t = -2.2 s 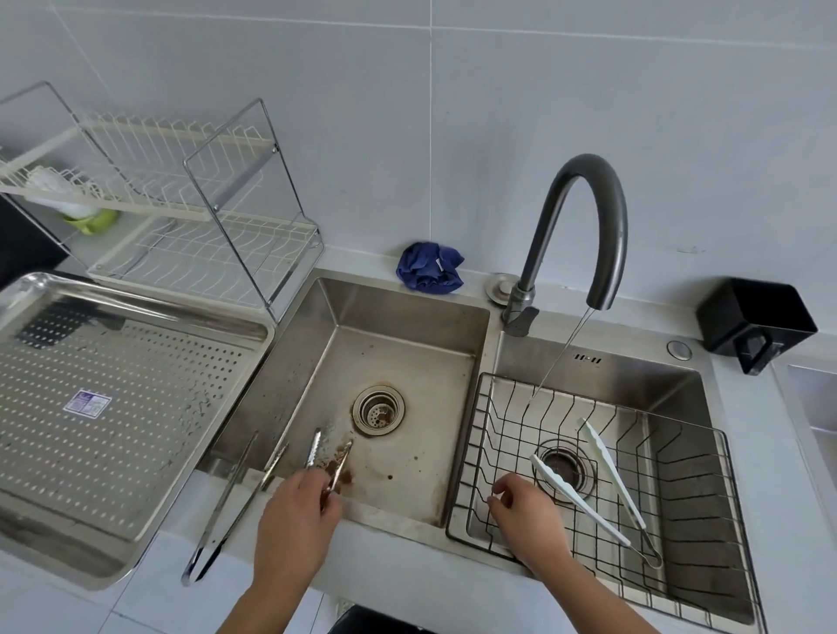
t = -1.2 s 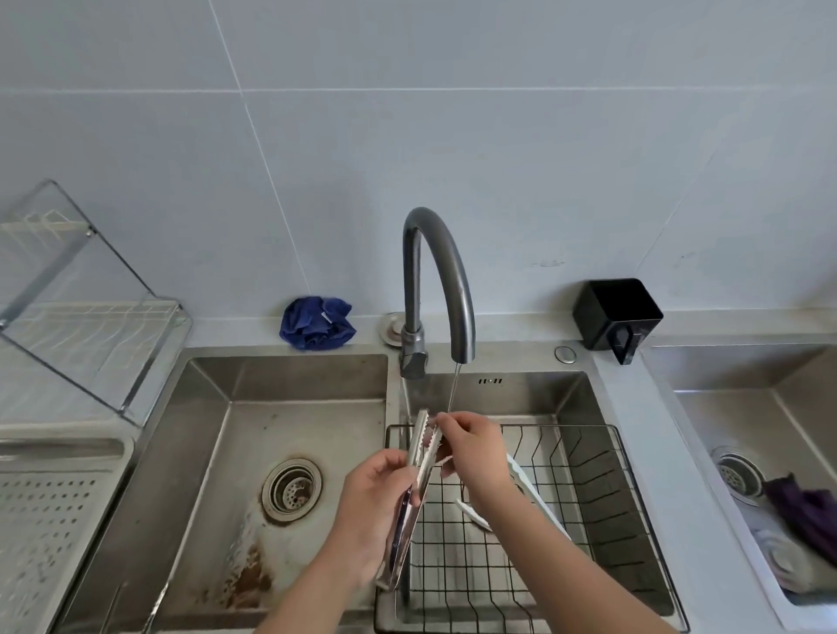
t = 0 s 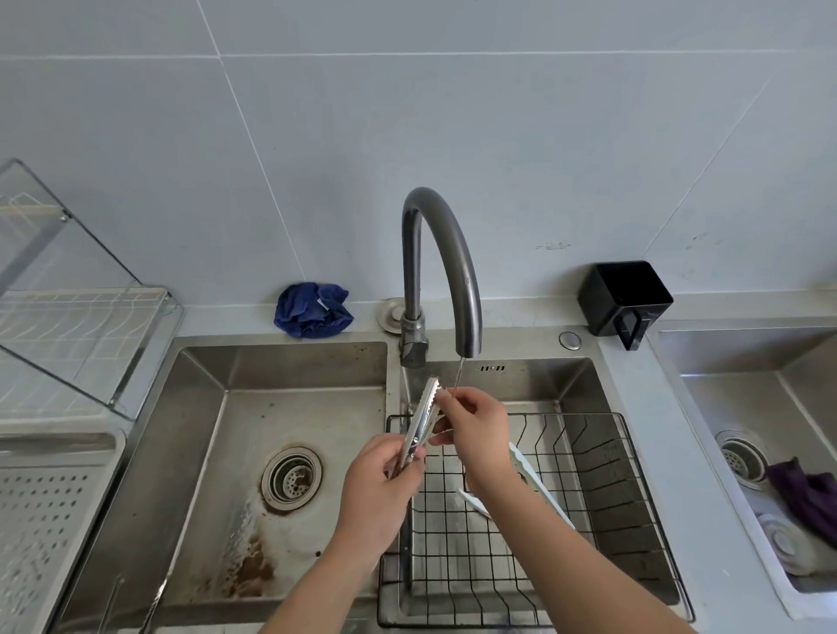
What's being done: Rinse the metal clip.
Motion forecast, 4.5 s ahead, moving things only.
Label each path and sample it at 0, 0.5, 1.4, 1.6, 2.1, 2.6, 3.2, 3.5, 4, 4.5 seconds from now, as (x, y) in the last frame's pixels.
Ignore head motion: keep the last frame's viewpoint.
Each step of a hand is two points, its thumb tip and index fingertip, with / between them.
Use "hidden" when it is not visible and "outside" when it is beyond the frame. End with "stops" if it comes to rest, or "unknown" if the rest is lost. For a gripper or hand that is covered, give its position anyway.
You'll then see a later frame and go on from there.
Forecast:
metal tongs: (408, 451) (413, 455) (418, 472) (409, 466) (416, 457) (428, 453) (433, 430) (421, 416) (416, 415) (418, 424)
left hand: (422, 457)/(427, 460) (423, 466)/(434, 458) (411, 461)/(426, 457) (404, 448)/(423, 450) (413, 418)/(426, 451) (420, 429)/(434, 450) (426, 419)/(428, 428) (419, 407)/(427, 415) (416, 414)/(420, 403) (421, 428)/(425, 419)
right hand: (441, 398)/(435, 405) (444, 401)/(444, 393) (455, 377)/(439, 402) (442, 386)/(436, 395) (428, 385)/(421, 407) (452, 380)/(447, 392) (435, 413)/(434, 417) (409, 429)/(412, 447) (422, 399)/(418, 410) (448, 390)/(440, 390)

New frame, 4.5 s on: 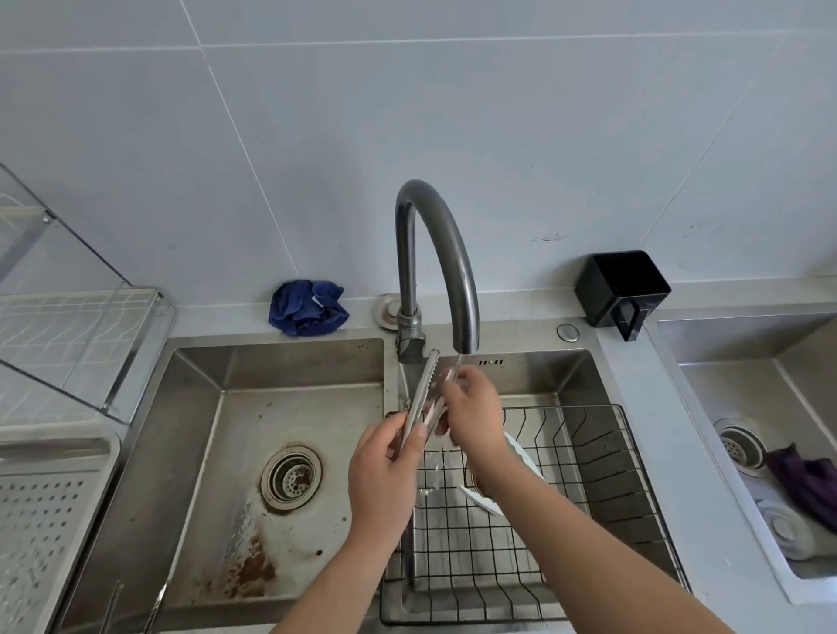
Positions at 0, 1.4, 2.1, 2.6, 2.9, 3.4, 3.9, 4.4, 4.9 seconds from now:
metal tongs: (417, 421) (430, 448) (419, 448) (415, 448) (414, 451) (406, 460) (404, 457) (421, 446) (419, 437)
left hand: (420, 425)/(423, 416) (422, 424)/(447, 430) (427, 481)/(442, 453) (421, 480)/(433, 458) (421, 482)/(433, 451) (413, 483)/(428, 463) (408, 460)/(423, 439) (408, 426)/(425, 449) (414, 418)/(430, 446)
right hand: (446, 386)/(438, 386) (448, 394)/(439, 394) (448, 391)/(441, 408) (441, 401)/(433, 407) (442, 402)/(434, 412) (438, 408)/(424, 403) (438, 383)/(423, 391) (447, 363)/(437, 387) (429, 367)/(417, 384)

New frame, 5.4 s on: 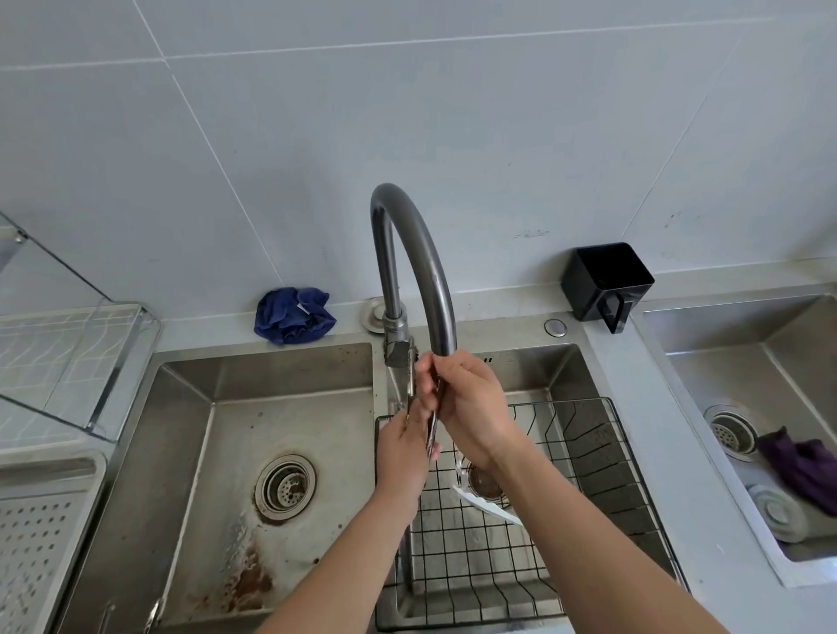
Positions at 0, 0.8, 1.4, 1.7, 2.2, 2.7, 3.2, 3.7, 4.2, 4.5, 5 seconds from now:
metal tongs: (424, 412) (413, 419) (420, 410) (416, 411) (439, 429) (446, 395) (433, 386) (463, 357) (441, 423) (461, 442) (494, 480)
left hand: (417, 404)/(436, 422) (415, 396)/(428, 411) (420, 404)/(426, 421) (414, 408)/(426, 417) (442, 387)/(461, 415) (435, 386)/(447, 450) (409, 381)/(449, 438) (405, 414)/(420, 441) (422, 517)/(425, 483) (419, 517)/(425, 483) (382, 512)/(394, 486)
right hand: (432, 353)/(415, 373) (423, 365)/(418, 384) (452, 354)/(447, 374) (430, 378)/(427, 380) (418, 381)/(409, 371) (414, 348)/(414, 335) (400, 359)/(419, 344) (449, 326)/(457, 310) (389, 367)/(397, 385) (411, 401)/(424, 407) (438, 435)/(449, 431)

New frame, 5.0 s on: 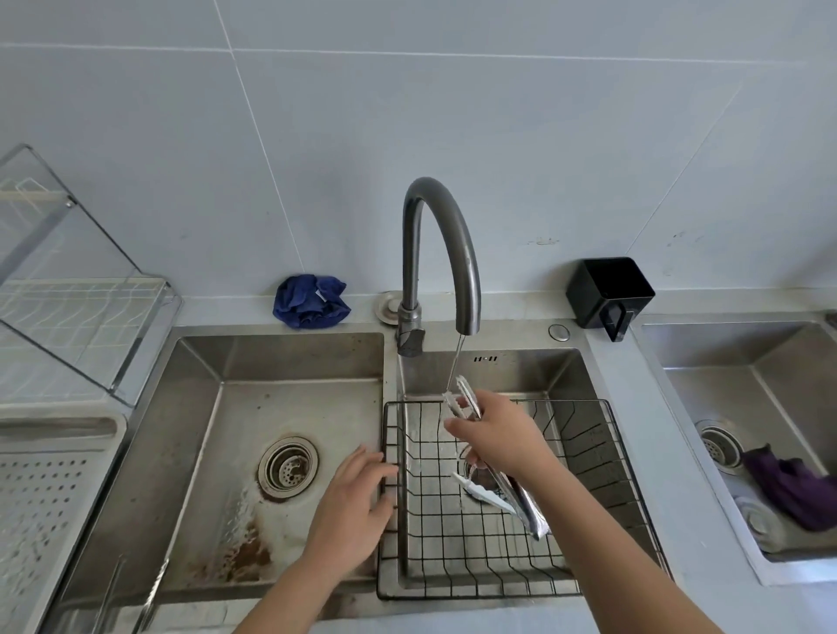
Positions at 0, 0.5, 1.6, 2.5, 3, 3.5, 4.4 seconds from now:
metal tongs: (497, 464) hidden (555, 502) (555, 502) (555, 502) (555, 502) hidden
metal tongs: (129, 601) (129, 601) outside (174, 546) (344, 496) (406, 443) (420, 415)
left hand: (388, 489)/(400, 465) (205, 590)/(211, 556) outside/(105, 631) (192, 546)/(163, 512) (338, 476)/(363, 461) (415, 452)/(427, 457) (431, 417)/(426, 434)
right hand: (449, 417)/(458, 415) (489, 481)/(518, 437) (416, 512)/(415, 491) (416, 516)/(416, 491) (404, 429)/(390, 440) (428, 388)/(417, 404) (449, 366)/(443, 386)

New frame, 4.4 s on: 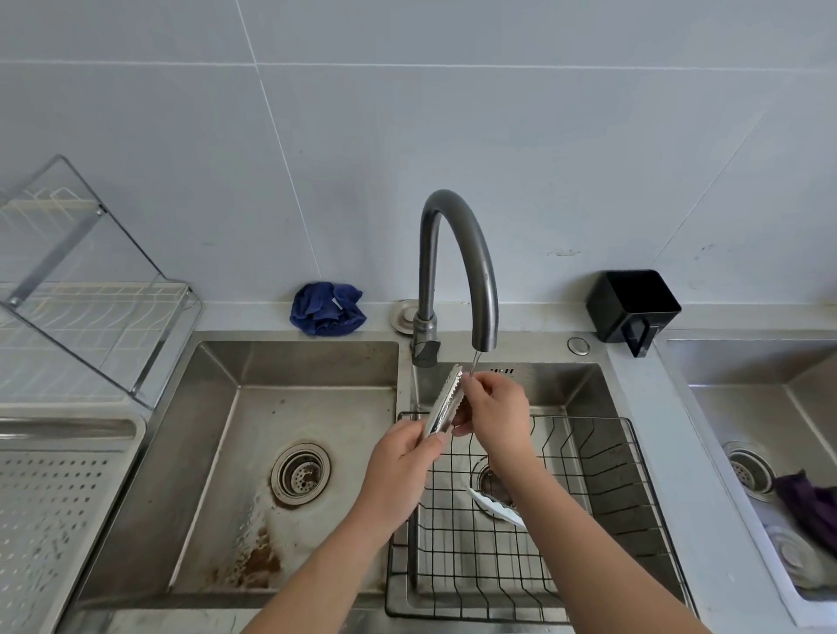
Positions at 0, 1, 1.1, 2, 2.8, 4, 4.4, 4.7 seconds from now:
metal tongs: (433, 429) (419, 454) (424, 453) (431, 438) (457, 427) (422, 458) (419, 454) (425, 438)
left hand: (445, 432)/(439, 449) (427, 431)/(439, 433) (428, 430)/(440, 433) (430, 400)/(449, 427) (450, 403)/(464, 413) (430, 456)/(447, 433) (426, 473)/(438, 459) (430, 453)/(445, 441)
right hand: (464, 379)/(457, 400) (458, 388)/(445, 396) (464, 381)/(448, 394) (448, 380)/(443, 397) (472, 390)/(471, 394) (451, 392)/(461, 383) (453, 396)/(438, 397) (461, 376)/(445, 392)

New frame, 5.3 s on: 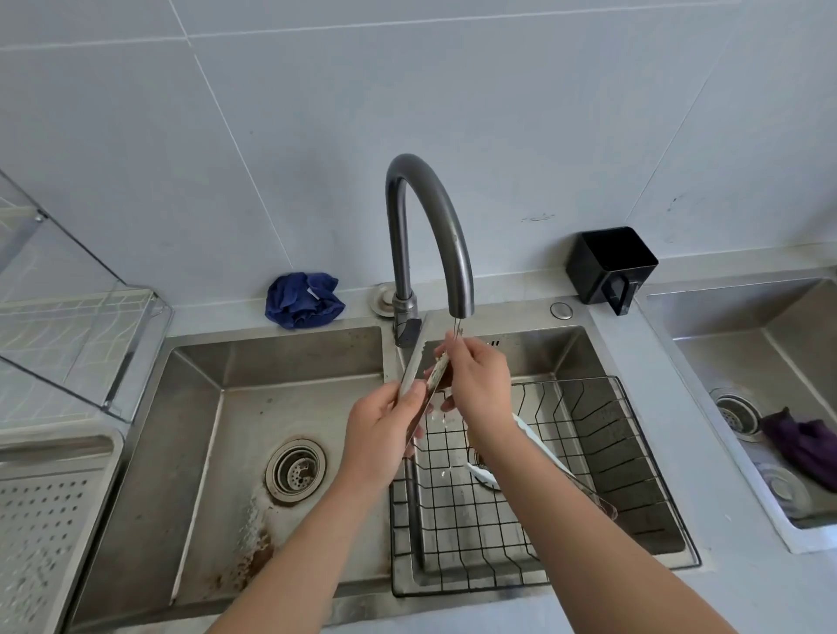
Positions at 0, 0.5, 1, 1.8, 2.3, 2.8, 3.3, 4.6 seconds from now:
metal tongs: (421, 392) (420, 402) (416, 418) (434, 395) (439, 403) (477, 392) (485, 435) (423, 353)
left hand: (420, 383)/(431, 397) (412, 391)/(430, 387) (411, 380)/(431, 413) (445, 386)/(458, 411) (432, 394)/(444, 402) (461, 357)/(472, 351) (447, 356)/(461, 359) (412, 302)/(418, 311)
right hand: (452, 336)/(434, 359) (452, 350)/(433, 354) (437, 331)/(426, 353) (443, 338)/(420, 353) (483, 352)/(481, 342) (481, 383)/(494, 406) (465, 393)/(488, 418) (427, 332)/(433, 358)

